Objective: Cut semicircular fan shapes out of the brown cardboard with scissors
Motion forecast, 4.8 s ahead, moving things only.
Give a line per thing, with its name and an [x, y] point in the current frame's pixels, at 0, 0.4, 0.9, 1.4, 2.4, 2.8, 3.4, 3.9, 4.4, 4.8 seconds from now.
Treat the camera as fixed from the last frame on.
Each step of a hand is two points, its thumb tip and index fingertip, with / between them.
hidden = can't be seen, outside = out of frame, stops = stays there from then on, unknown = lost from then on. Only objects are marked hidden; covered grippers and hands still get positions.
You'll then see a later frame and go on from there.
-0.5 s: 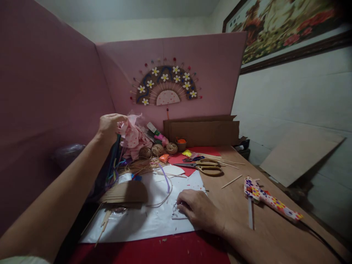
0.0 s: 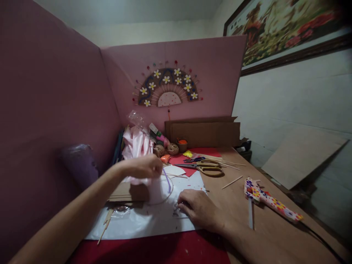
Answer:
pink patterned fabric: [139, 150] [141, 159] [144, 166] [145, 166] [149, 175] [156, 164] [158, 178] [157, 188] [154, 185] [148, 181]
left hand: [155, 174]/[157, 177] [168, 162]/[167, 160] [149, 147]/[149, 146] [144, 130]/[142, 132] [218, 215]/[221, 220] [166, 192]/[166, 191] [173, 245]/[183, 249] [140, 239]/[147, 255] [137, 189]/[140, 183] [117, 199]/[121, 194]

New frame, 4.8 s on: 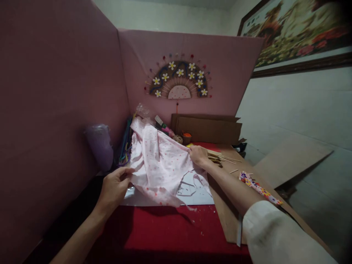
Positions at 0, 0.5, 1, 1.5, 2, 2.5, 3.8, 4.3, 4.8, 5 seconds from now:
pink patterned fabric: [159, 163] [161, 160] [159, 160] [154, 163] [152, 170] [154, 169] [159, 162] [163, 162] [163, 158] [162, 156]
left hand: [133, 174]/[135, 171] [139, 187]/[141, 181] [146, 191]/[147, 197] [129, 190]/[131, 195] [128, 202]/[126, 216] [122, 207]/[124, 217] [119, 163]/[123, 162] [140, 150]/[137, 151] [141, 145]/[138, 145] [162, 186]/[162, 177]
right hand: [188, 150]/[191, 151] [198, 149]/[199, 152] [195, 154]/[199, 155] [189, 163]/[191, 164] [179, 156]/[184, 160] [180, 139]/[183, 139] [187, 150]/[191, 149] [184, 154]/[190, 152] [192, 154]/[196, 153] [192, 154]/[195, 153]

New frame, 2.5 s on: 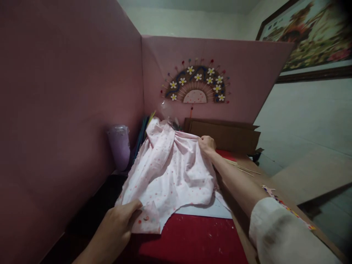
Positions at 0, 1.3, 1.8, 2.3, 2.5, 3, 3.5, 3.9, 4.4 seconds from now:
pink patterned fabric: [168, 172] [172, 166] [176, 165] [176, 162] [174, 159] [171, 168] [174, 174] [175, 170] [173, 165]
left hand: [138, 209]/[140, 220] [135, 164]/[138, 163] [155, 152]/[151, 152] [156, 147]/[153, 147] [177, 192]/[177, 181] [157, 218]/[158, 230] [165, 248]/[169, 231] [167, 233]/[171, 245] [142, 216]/[147, 214]
right hand: [194, 143]/[197, 144] [201, 156]/[205, 155] [198, 159]/[204, 158] [206, 160]/[210, 160] [206, 160]/[209, 159] [209, 191]/[202, 188] [219, 187]/[217, 189] [222, 181]/[220, 180] [236, 159]/[229, 157]

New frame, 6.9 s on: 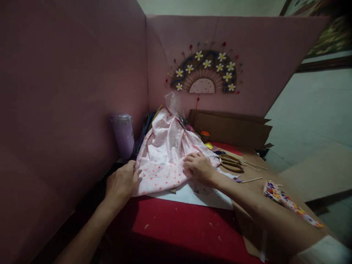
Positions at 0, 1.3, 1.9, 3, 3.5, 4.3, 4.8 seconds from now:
pink patterned fabric: [168, 157] [170, 150] [165, 154] [167, 151] [173, 161] [169, 158] [171, 157]
left hand: [137, 169]/[136, 166] [142, 173]/[138, 173] [135, 172]/[130, 172] [139, 170]/[133, 161] [147, 191]/[148, 181] [185, 217]/[186, 193] [184, 216]/[185, 194]
right hand: [186, 168]/[185, 170] [150, 160]/[146, 155] [181, 160]/[176, 156] [191, 165]/[191, 169] [200, 181]/[202, 183] [191, 167]/[187, 163] [191, 148]/[192, 150]

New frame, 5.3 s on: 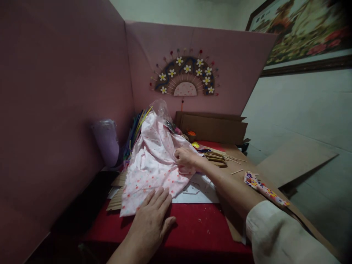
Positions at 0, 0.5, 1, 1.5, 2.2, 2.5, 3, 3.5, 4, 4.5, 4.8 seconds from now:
pink patterned fabric: [157, 160] [158, 160] [157, 160] [158, 160] [158, 159] [160, 160] [161, 160] [162, 158] [161, 148] [162, 161] [161, 161]
left hand: [174, 217]/[175, 195] [174, 217]/[175, 194] [175, 217]/[174, 195] [175, 218]/[174, 195] [174, 216]/[173, 193] [174, 216]/[173, 193] [172, 214]/[170, 192] [161, 195]/[163, 195] [149, 174]/[153, 176] [148, 197]/[152, 193] [129, 200]/[130, 201]
right hand: [174, 161]/[178, 161] [177, 160]/[179, 160] [175, 169]/[176, 169] [182, 159]/[182, 157] [198, 153]/[197, 154] [209, 158]/[205, 153] [193, 169]/[193, 170] [197, 169]/[193, 166] [193, 155]/[192, 154] [196, 172]/[189, 171] [187, 183]/[187, 182]

